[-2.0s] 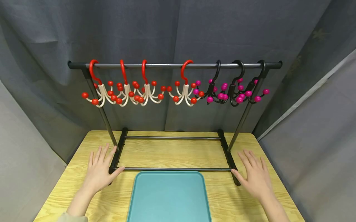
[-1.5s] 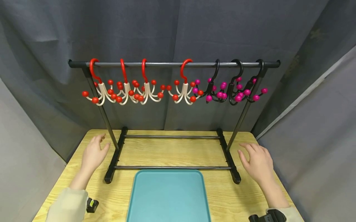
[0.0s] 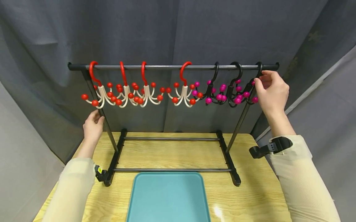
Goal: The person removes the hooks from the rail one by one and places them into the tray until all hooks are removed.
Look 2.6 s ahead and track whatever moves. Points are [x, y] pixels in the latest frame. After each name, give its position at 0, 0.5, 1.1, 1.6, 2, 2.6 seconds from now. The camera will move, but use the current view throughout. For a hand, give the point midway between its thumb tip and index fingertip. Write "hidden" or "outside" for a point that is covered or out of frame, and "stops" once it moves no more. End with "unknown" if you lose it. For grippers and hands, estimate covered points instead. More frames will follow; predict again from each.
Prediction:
black multi-prong hook with pink ball tips: [249, 88] [248, 87] [244, 86] [244, 84] [244, 80] [243, 86]
right hand: [263, 75] [261, 74] [256, 72] [261, 68] [258, 66] [257, 72]

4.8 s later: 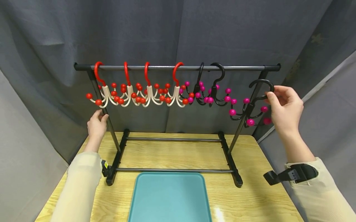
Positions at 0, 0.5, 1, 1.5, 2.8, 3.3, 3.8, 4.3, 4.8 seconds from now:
black multi-prong hook with pink ball tips: [249, 110] [237, 135] [222, 153] [205, 165] [198, 177] [194, 179] stops
right hand: [271, 91] [254, 118] [234, 137] [214, 150] [210, 167] [207, 169] [205, 170] [204, 168] [207, 150]

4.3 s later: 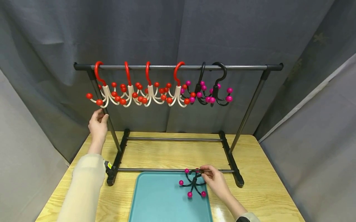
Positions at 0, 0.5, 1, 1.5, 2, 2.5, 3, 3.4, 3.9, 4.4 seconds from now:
black multi-prong hook with pink ball tips: [215, 90] [215, 90] [215, 90] [215, 90] [215, 90] [216, 90] [222, 85] [228, 84] [236, 90] [235, 108]
right hand: [206, 169] [209, 151] [224, 116] [235, 85] [229, 77] [227, 75] [233, 70] [241, 68] [251, 73] [249, 92]

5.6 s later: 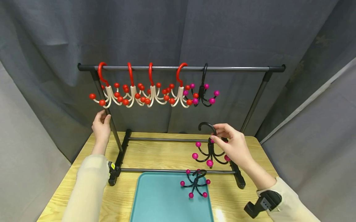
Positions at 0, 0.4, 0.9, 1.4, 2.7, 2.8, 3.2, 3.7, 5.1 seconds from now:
black multi-prong hook with pink ball tips: [211, 148] [201, 153] [193, 160] [182, 166] [175, 179] [176, 179] [179, 180] [180, 180] [180, 174]
right hand: [216, 132] [207, 138] [198, 144] [186, 152] [180, 169] [181, 170] [184, 171] [187, 170] [189, 167]

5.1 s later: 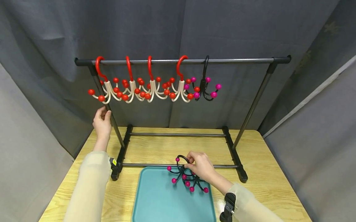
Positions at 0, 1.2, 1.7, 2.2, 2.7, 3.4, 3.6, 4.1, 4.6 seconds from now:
right hand: [191, 163] [193, 166] [192, 167] [190, 158] [201, 119] [211, 78] [209, 73] [209, 68] [214, 64]

